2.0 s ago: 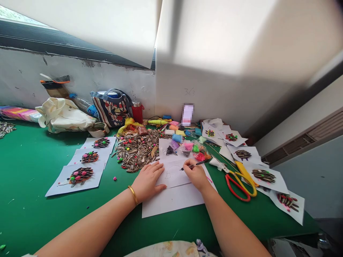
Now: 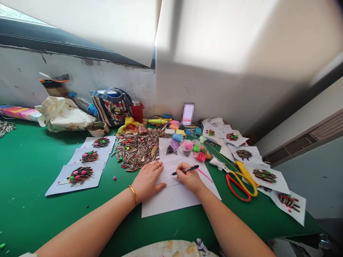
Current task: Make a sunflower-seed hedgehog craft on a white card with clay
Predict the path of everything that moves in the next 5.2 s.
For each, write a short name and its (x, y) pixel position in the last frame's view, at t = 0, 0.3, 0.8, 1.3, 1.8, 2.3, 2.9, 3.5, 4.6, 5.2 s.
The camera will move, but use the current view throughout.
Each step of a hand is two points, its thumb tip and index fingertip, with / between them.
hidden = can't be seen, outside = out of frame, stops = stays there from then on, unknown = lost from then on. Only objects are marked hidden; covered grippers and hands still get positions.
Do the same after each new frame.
black pen: (185, 171) (184, 171) (183, 172) (188, 168) (192, 166) (193, 165) (181, 173) (180, 174) (180, 175) (188, 169)
right hand: (178, 171)/(177, 173) (177, 171)/(177, 174) (176, 173)/(176, 175) (181, 170)/(181, 172) (186, 167)/(185, 170) (186, 163)/(185, 166) (174, 172)/(171, 174) (173, 172)/(171, 175) (172, 175)/(171, 178) (179, 167)/(177, 169)

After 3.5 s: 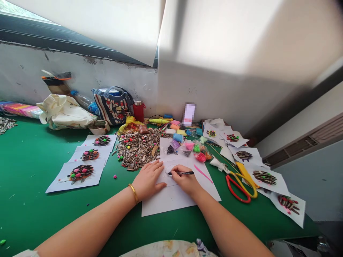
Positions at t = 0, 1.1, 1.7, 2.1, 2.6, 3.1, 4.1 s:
black pen: (181, 173) (181, 174) (188, 169) (194, 166) (187, 171) stops
right hand: (174, 172)/(171, 174) (173, 175)/(171, 177) (180, 167)/(177, 168) (184, 164)/(183, 167) (179, 171)/(178, 175) stops

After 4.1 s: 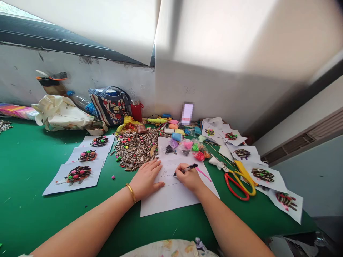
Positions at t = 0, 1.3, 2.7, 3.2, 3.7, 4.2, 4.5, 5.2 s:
black pen: (186, 170) (191, 167) stops
right hand: (178, 171)/(177, 175) (183, 167)/(182, 171) (183, 169)/(182, 172) (183, 169)/(182, 172) (185, 167)/(183, 170) (185, 166)/(183, 169) (185, 166)/(184, 169) (182, 163)/(181, 164)

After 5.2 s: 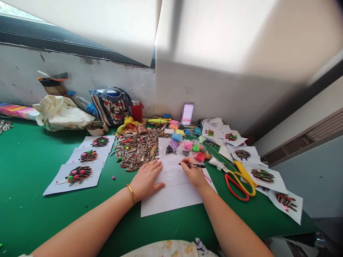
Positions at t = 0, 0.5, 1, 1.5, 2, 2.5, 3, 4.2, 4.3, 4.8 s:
black pen: (192, 166) (180, 172) (179, 173) (180, 172) (181, 171) (182, 170) (184, 169) (186, 168) stops
right hand: (182, 163)/(181, 164) (173, 171)/(170, 171) (173, 171)/(170, 172) (174, 170)/(169, 171) (175, 169)/(171, 169) (176, 168)/(172, 168) (177, 167)/(174, 167) (179, 166)/(176, 166) stops

